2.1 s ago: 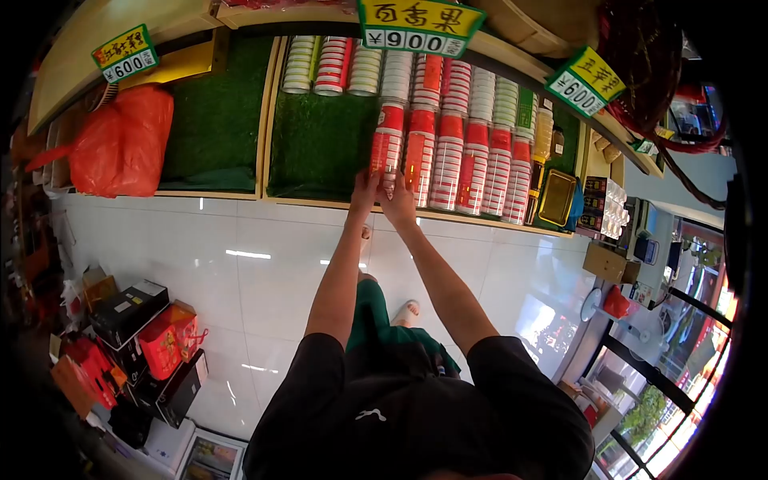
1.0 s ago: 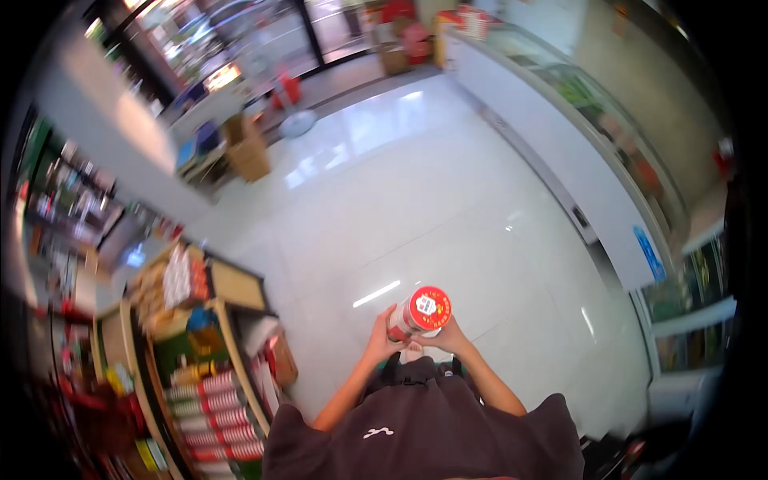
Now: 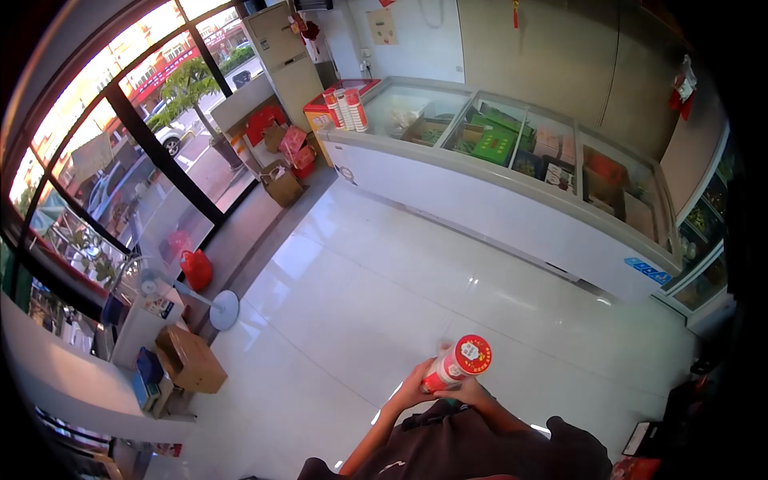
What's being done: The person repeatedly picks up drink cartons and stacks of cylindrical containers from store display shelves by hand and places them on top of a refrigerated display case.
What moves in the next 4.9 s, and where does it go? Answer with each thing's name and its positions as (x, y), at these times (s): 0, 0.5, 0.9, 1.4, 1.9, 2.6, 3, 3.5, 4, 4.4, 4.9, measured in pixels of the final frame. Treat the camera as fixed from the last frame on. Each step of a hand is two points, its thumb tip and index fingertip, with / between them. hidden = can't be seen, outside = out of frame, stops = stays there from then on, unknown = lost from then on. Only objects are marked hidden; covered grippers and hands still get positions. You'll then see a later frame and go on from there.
sleeve of red paper cups with white-labelled top: (457, 364) (409, 217) (394, 148) (377, 103) (370, 109) stops
left hand: (442, 396)/(435, 360) (414, 262)/(399, 241) (395, 182)/(384, 176) (384, 128)/(378, 126) (376, 125)/(369, 126) (368, 194)/(362, 201) (454, 305)/(456, 310) (471, 297)/(474, 291) (433, 457)/(437, 456) (470, 472)/(471, 466) outside
right hand: (439, 397)/(441, 369) (411, 252)/(413, 236) (393, 179)/(399, 173) (379, 121)/(381, 116) (375, 130)/(376, 126) (356, 161)/(355, 159) (374, 243)/(371, 248) (334, 300)/(336, 297) outside (335, 450)/(335, 442) outside

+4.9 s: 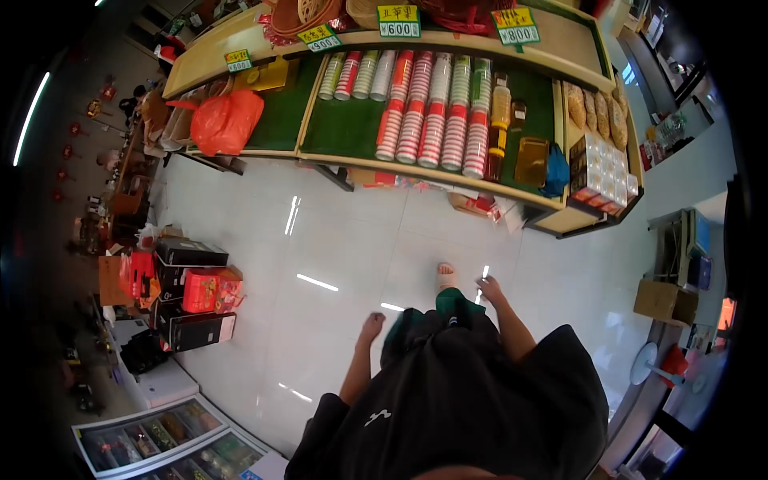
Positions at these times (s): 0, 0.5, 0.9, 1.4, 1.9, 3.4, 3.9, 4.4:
sleeve of orange-red paper cups: (389, 131) (389, 131) (388, 122) (392, 170) (366, 391) outside outside outside
left hand: (382, 317)/(380, 316) (380, 163)/(373, 159) (392, 143)/(382, 141) (366, 195)/(382, 169) (359, 346)/(390, 363) outside outside outside
right hand: (476, 282)/(479, 282) (393, 163)/(398, 166) (382, 160)/(387, 164) (363, 187)/(383, 183) (356, 375)/(374, 389) outside outside outside

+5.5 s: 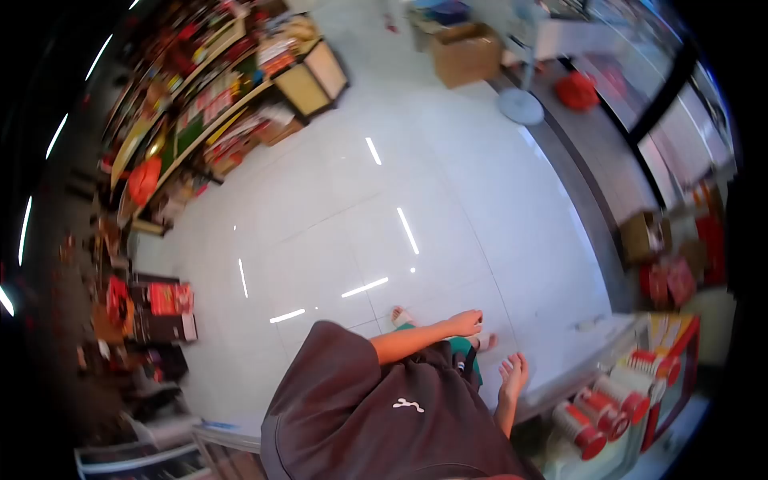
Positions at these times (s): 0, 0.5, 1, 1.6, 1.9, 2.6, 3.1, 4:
sleeve of red and white paper cups: (205, 115) (205, 115) (205, 115) (205, 115) (205, 115) (202, 117) (193, 119) (225, 138)
left hand: (480, 330)/(479, 322) (298, 314)/(298, 316) (295, 312)/(299, 318) (231, 211)/(234, 215) (221, 222)/(225, 226) (199, 125)/(197, 128) (196, 126)/(191, 129) (235, 132)/(246, 140)
right hand: (518, 359)/(521, 356) (395, 265)/(404, 262) (376, 209)/(384, 214) (252, 160)/(257, 158) (265, 152)/(273, 154) (199, 122)/(207, 112) (193, 126)/(198, 124) (224, 131)/(223, 146)

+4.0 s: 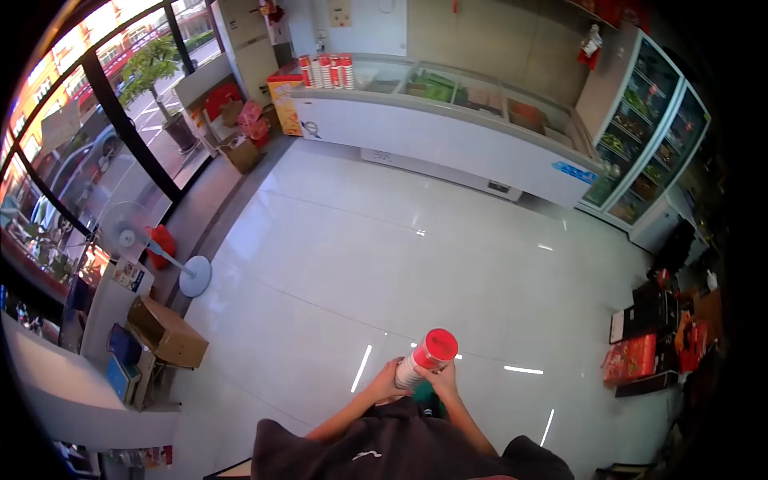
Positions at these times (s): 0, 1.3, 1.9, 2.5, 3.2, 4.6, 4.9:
sleeve of red and white paper cups: (425, 359) (387, 98) (372, 67) (357, 70) stops
left hand: (410, 392)/(400, 357) (380, 120)/(374, 112) (373, 81)/(364, 78) (359, 84)/(350, 82) (407, 163)/(406, 171) (471, 372)/(471, 371) (472, 435)/(471, 433)
right hand: (420, 367)/(436, 348) (377, 114)/(386, 113) (370, 80)/(373, 77) (358, 83)/(359, 82) (365, 105)/(364, 98) (384, 274)/(382, 271) (396, 381)/(393, 376)

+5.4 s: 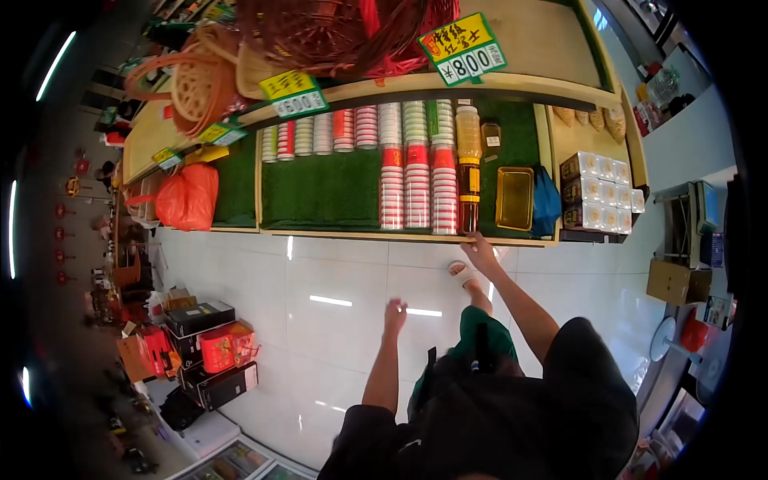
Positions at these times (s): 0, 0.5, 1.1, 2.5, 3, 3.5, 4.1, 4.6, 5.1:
sleeve of red and white paper cups: (444, 190) (442, 183) (405, 385) outside outside outside outside hidden hidden
left hand: (406, 303)/(400, 299) (423, 214)/(413, 211) (447, 386)/(429, 376) outside outside outside outside outside outside
right hand: (463, 248)/(470, 240) (428, 214)/(454, 210) (450, 398)/(425, 376) outside outside outside outside outside outside

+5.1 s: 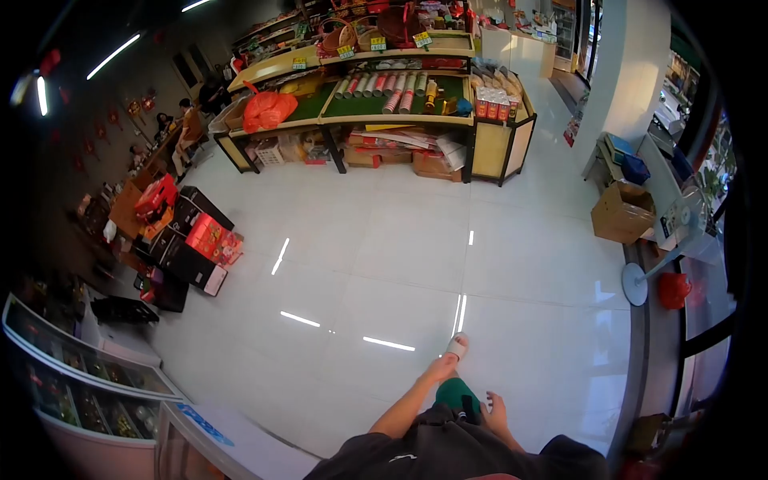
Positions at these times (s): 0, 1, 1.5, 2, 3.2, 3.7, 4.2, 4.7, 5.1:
sleeve of red and white paper cups: (406, 102) (406, 102) (406, 102) (406, 102) (406, 102) (408, 101) (414, 99) (456, 116) (486, 146)
left hand: (453, 366)/(452, 360) (415, 218)/(412, 222) (393, 179)/(391, 183) (393, 153)/(392, 157) (415, 115)/(415, 119) (408, 103)/(401, 100) (415, 104)/(406, 107) (442, 112)/(459, 106) (469, 134)/(488, 140)
right hand: (488, 401)/(495, 392) (490, 245)/(493, 252) (466, 179)/(468, 186) (431, 110)/(436, 112) (418, 112)/(430, 115) (421, 106)/(429, 100) (415, 96)/(421, 104) (451, 94)/(465, 103) (477, 115)/(490, 128)

